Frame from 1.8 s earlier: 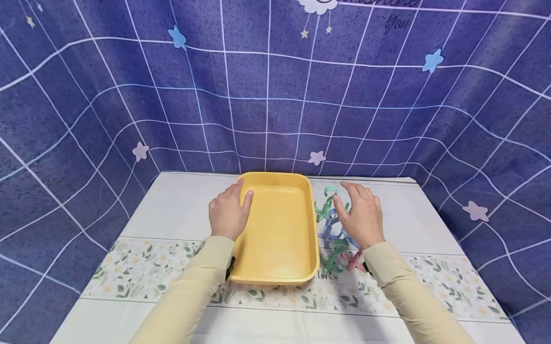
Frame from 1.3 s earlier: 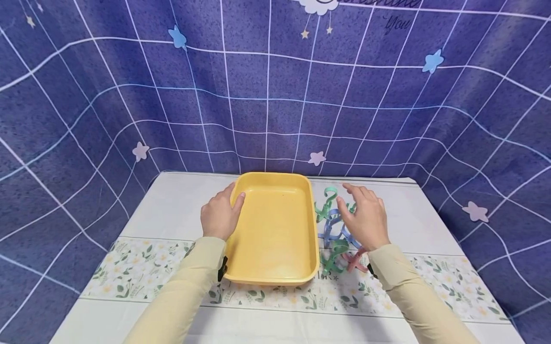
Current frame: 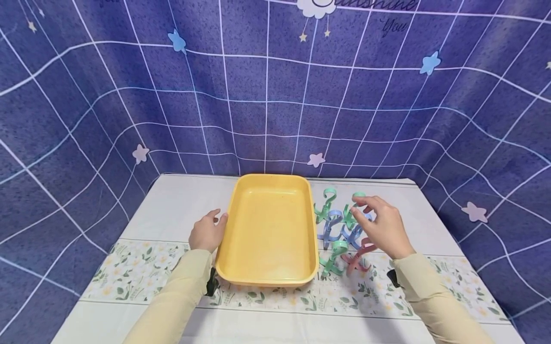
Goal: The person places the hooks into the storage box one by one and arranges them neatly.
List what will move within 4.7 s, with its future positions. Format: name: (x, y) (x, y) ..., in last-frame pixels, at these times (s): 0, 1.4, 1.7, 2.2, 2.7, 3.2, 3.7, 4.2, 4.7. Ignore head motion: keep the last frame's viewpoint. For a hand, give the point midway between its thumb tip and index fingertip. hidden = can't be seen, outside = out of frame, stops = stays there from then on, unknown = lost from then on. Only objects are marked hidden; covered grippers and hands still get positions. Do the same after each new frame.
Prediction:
pink plastic multi-prong hook: (358, 257) (358, 257) (358, 257) (358, 257) (358, 255) (359, 253) (363, 249) (366, 244) (372, 233)
left hand: (215, 212) (216, 229) (217, 230) stops
right hand: (346, 205) (359, 222) (361, 230) (364, 241) (364, 243) (364, 239) (366, 235) (371, 228) (375, 216)

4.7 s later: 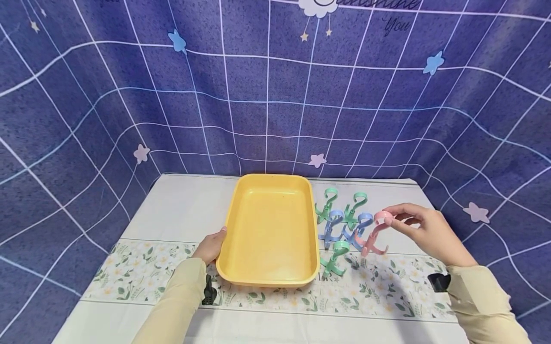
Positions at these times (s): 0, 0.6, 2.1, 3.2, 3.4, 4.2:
pink plastic multi-prong hook: (374, 235) (366, 217) (309, 200) (275, 206) (270, 207) (264, 206)
right hand: (377, 217) (370, 195) (306, 180) (268, 190) (263, 191) (257, 192)

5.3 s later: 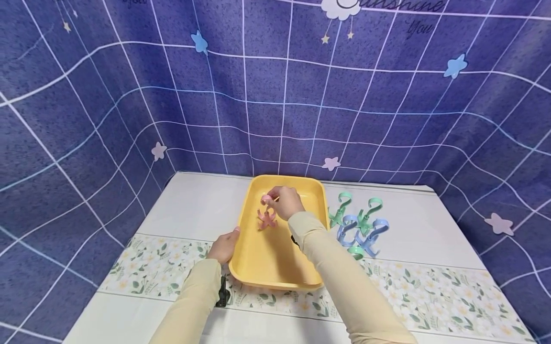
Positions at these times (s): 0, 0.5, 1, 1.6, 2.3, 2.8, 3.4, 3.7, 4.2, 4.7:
right hand: (259, 199) (259, 198) (260, 197) (263, 194) (266, 193) (277, 182) (293, 179) (303, 181) (324, 192) (335, 202)

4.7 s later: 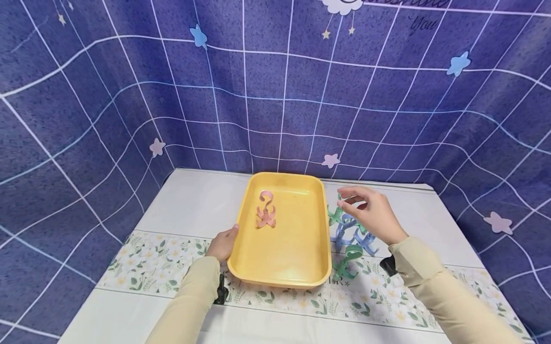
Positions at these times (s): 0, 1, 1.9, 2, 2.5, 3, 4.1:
right hand: (332, 197) (346, 230) (348, 248) (348, 249) (348, 249) (348, 248) (353, 240)

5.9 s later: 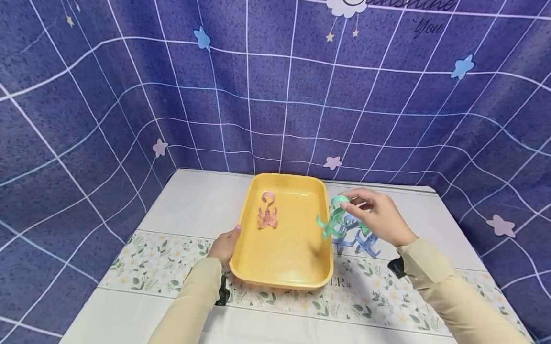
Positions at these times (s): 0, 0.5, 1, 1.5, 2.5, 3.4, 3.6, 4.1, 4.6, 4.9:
green plastic multi-prong hook: (332, 219) (323, 214) (315, 210) (305, 210) (295, 213) stops
right hand: (335, 201) (325, 195) (315, 192) (304, 193) (291, 199) stops

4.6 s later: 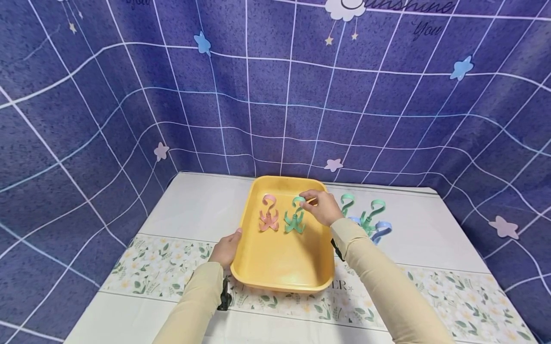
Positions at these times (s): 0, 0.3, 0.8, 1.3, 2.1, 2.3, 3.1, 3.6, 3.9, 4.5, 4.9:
right hand: (294, 200) (293, 201) (296, 200) (302, 196) (311, 190) (315, 191) (345, 190) (361, 194) (370, 199) (379, 215) (377, 223)

